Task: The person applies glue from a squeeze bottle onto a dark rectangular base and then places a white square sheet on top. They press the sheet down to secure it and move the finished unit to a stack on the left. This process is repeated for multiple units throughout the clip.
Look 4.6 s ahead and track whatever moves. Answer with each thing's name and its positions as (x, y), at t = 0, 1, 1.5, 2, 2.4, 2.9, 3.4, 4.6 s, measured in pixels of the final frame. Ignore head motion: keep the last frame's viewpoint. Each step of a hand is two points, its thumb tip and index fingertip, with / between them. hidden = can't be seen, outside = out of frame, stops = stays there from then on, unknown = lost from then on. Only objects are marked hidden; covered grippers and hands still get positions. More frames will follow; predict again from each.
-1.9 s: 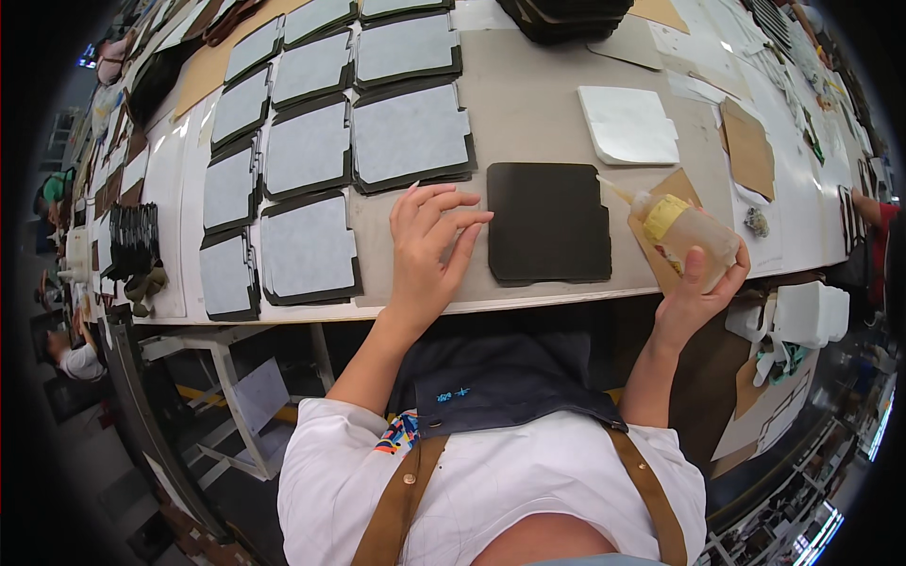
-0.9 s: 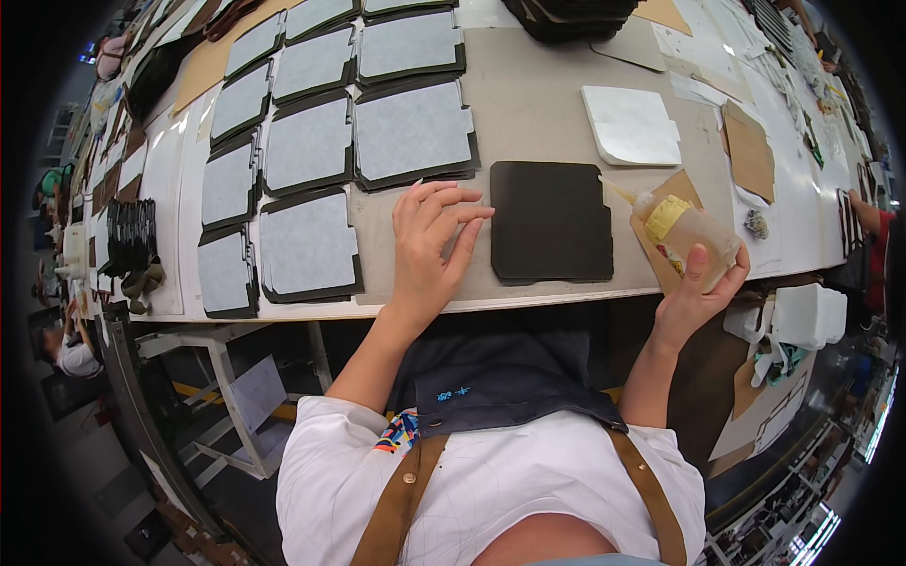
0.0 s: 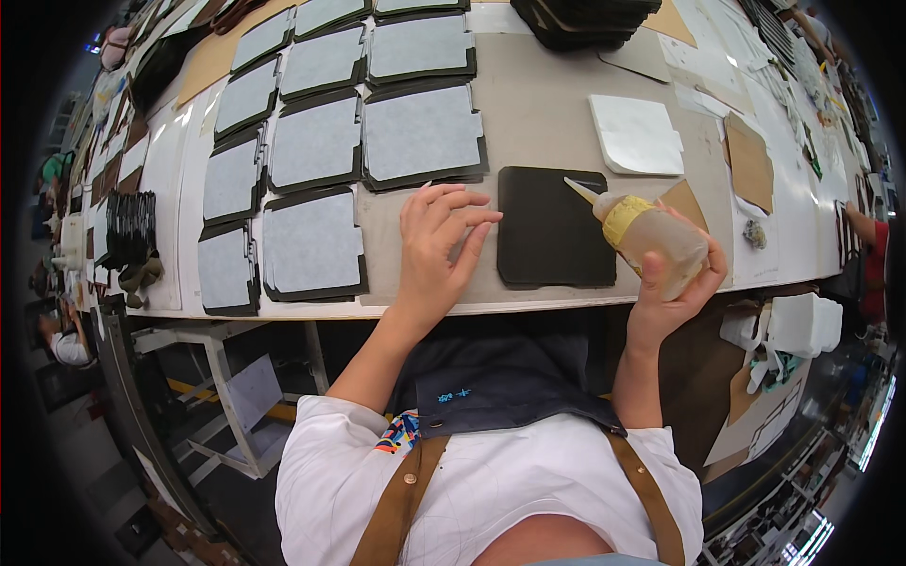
glue squeeze bottle with yellow label: (648, 238) (615, 176) (610, 202) (692, 206) (706, 190) (698, 194) (703, 218) (697, 244)
left hand: (483, 227)/(492, 220) (468, 218)/(475, 208) (468, 218)/(475, 207) (465, 217)/(474, 207) (459, 216)/(468, 206) (456, 214)/(463, 205) (457, 214)/(465, 206) (450, 211)/(457, 203)
right hand: (647, 251)/(702, 231) (632, 187)/(664, 130) (629, 211)/(648, 143) (746, 220)/(704, 167) (744, 207)/(742, 165) (734, 209)/(732, 157) (732, 244)/(737, 174) (731, 279)/(729, 192)

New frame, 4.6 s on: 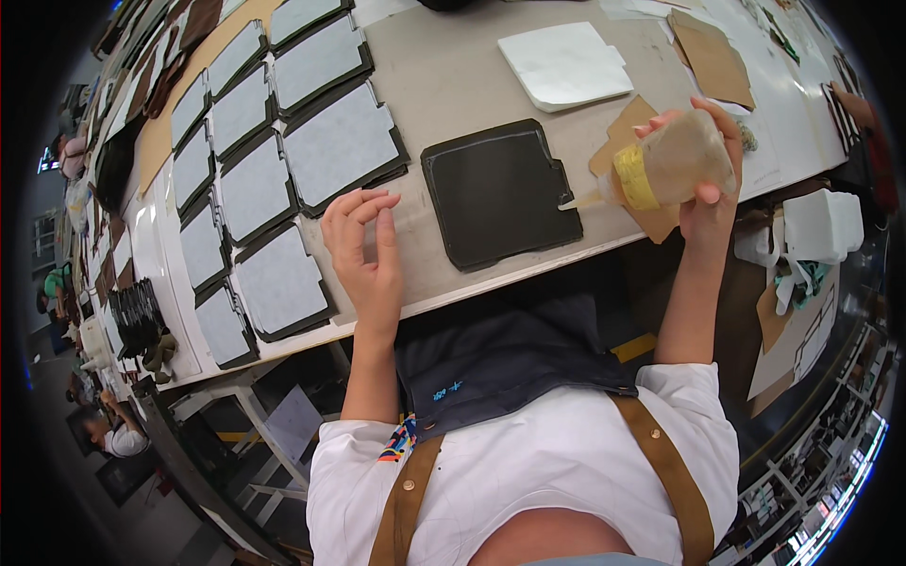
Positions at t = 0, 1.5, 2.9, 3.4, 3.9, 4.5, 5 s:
glue squeeze bottle with yellow label: (665, 166) (618, 298) (715, 189) stops
white square sheet: (565, 65) (565, 65) (565, 65) (561, 60) (662, 32) (524, 115) (511, 192)
left hand: (385, 213)/(391, 203) (390, 210)/(396, 201) (389, 211)/(395, 202) (405, 208)/(409, 195) (550, 112)/(556, 80) (486, 118)/(515, 97) (456, 189)/(456, 155)
right hand: (710, 201)/(688, 94) (602, 342)/(696, 291) (556, 103)/(558, 91) (556, 92)/(576, 98) (722, 62)/(710, 58) (501, 238)/(505, 203) (564, 175)/(559, 173)

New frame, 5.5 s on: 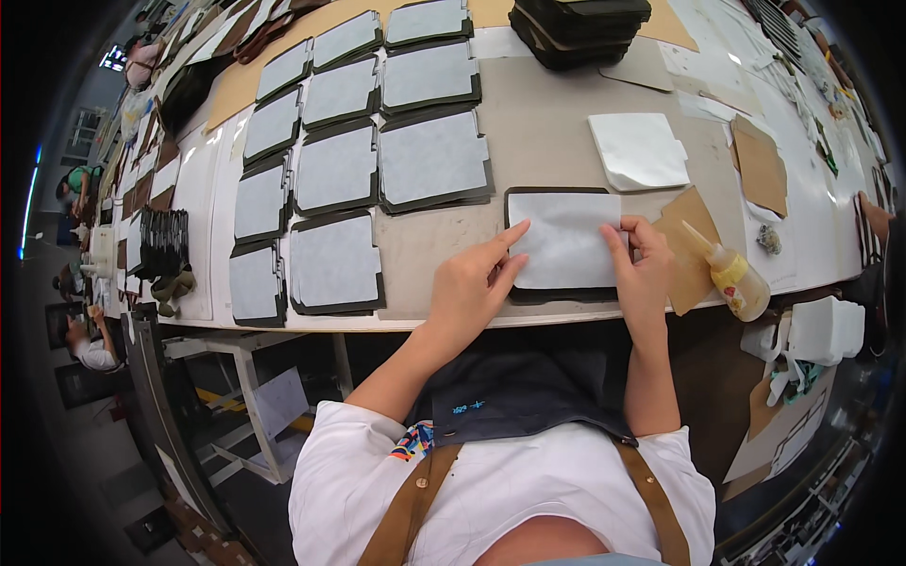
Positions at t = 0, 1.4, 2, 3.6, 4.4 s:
left hand: (520, 261)/(523, 223) (517, 263)/(514, 229) (513, 264)/(509, 229) (514, 301)/(517, 235) (501, 254)/(521, 255)
right hand: (604, 228)/(613, 230) (605, 237)/(606, 224) (604, 259)/(606, 228) (579, 314)/(598, 254) (581, 305)/(585, 303)

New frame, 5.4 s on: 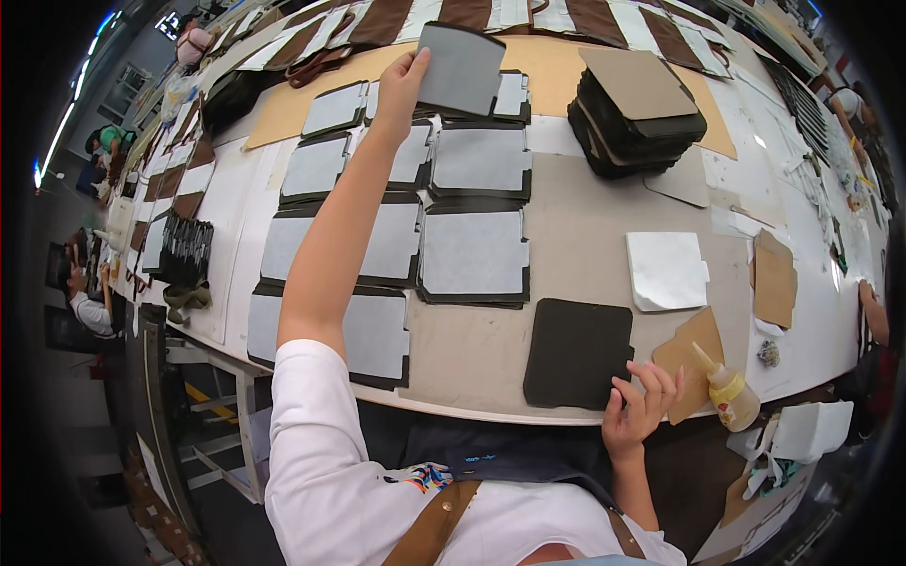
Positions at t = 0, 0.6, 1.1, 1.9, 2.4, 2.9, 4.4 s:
glue squeeze bottle with yellow label: (731, 395) (731, 395) (731, 395) (731, 395) (726, 392) (733, 381) (706, 384)
dark rectangular base panel: (459, 69) (273, 127) (240, 285) (274, 328) stops
white square sheet: (459, 69) (272, 125) (238, 284) (270, 326) stops
left hand: (425, 50)/(437, 56) (236, 116)/(241, 108) (211, 261)/(222, 261) (252, 302)/(247, 297) (246, 301)/(245, 295) (399, 321)/(426, 289) (516, 370)/(531, 351)
right hand: (614, 388)/(616, 383) (625, 387)/(623, 382) (631, 383)/(626, 377) (636, 384)/(632, 375) (724, 409)/(728, 392) (746, 406)/(752, 394) (701, 417)/(746, 374)

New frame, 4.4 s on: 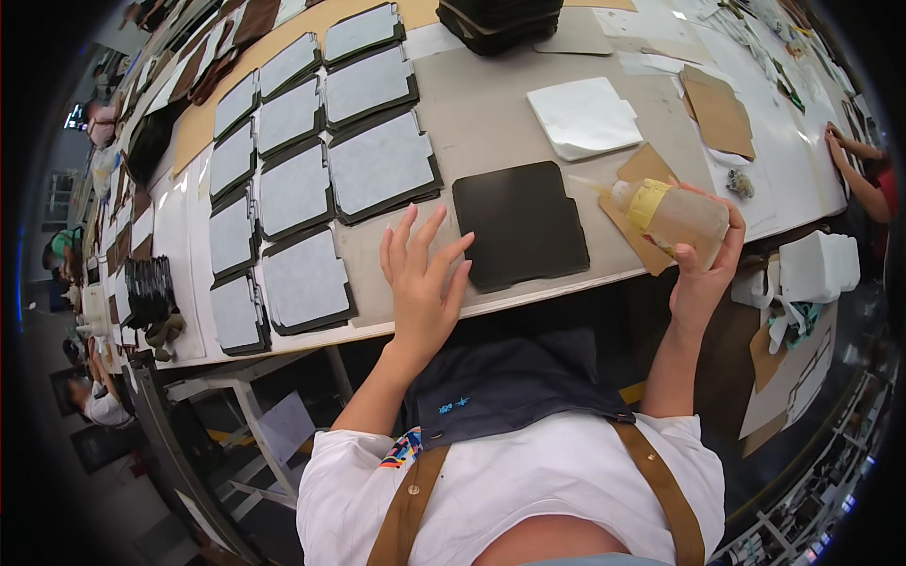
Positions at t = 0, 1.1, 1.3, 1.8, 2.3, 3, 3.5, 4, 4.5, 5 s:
glue squeeze bottle with yellow label: (674, 218) (657, 207) (656, 208) (653, 209) (619, 216) (548, 207) (558, 155) (559, 187) (662, 162) (662, 146)
left hand: (461, 263)/(467, 237) (428, 269)/(426, 238) (429, 270)/(429, 239) (430, 269)/(432, 239) (430, 268)/(434, 240) (431, 267)/(433, 242) (429, 266)/(429, 241) (427, 265)/(429, 241) stops
right hand: (676, 245)/(714, 194) (660, 214)/(702, 192) unknown

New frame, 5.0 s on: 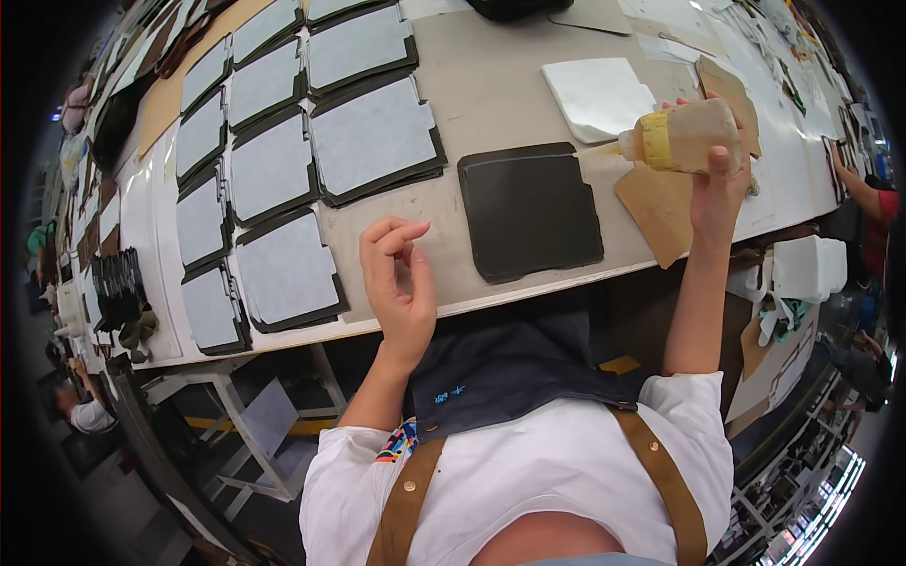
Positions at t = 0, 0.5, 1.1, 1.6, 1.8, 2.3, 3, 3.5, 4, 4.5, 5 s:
glue squeeze bottle with yellow label: (682, 139) (681, 150) (690, 174) (691, 195) (685, 191) (689, 225) (675, 308) (631, 319) (638, 284) (718, 224) (718, 224)
left hand: (418, 252)/(423, 227) (418, 254)/(420, 227) (416, 252)/(418, 225) (414, 253)/(417, 224) (412, 251)/(415, 222) (412, 252)/(414, 225) (410, 250)/(410, 221) (415, 250)/(415, 222) (416, 251)/(417, 223) (415, 251)/(419, 224) (444, 229)/(460, 204)
right hand: (717, 147)/(708, 98) (719, 161)/(706, 98) (724, 201)/(717, 120) (730, 231)/(718, 137) (723, 231)/(709, 133) (727, 262)/(711, 162) (684, 361)/(725, 290) (612, 388)/(697, 306) (688, 352)/(688, 248) (751, 226)/(781, 222) (596, 125)/(602, 126)

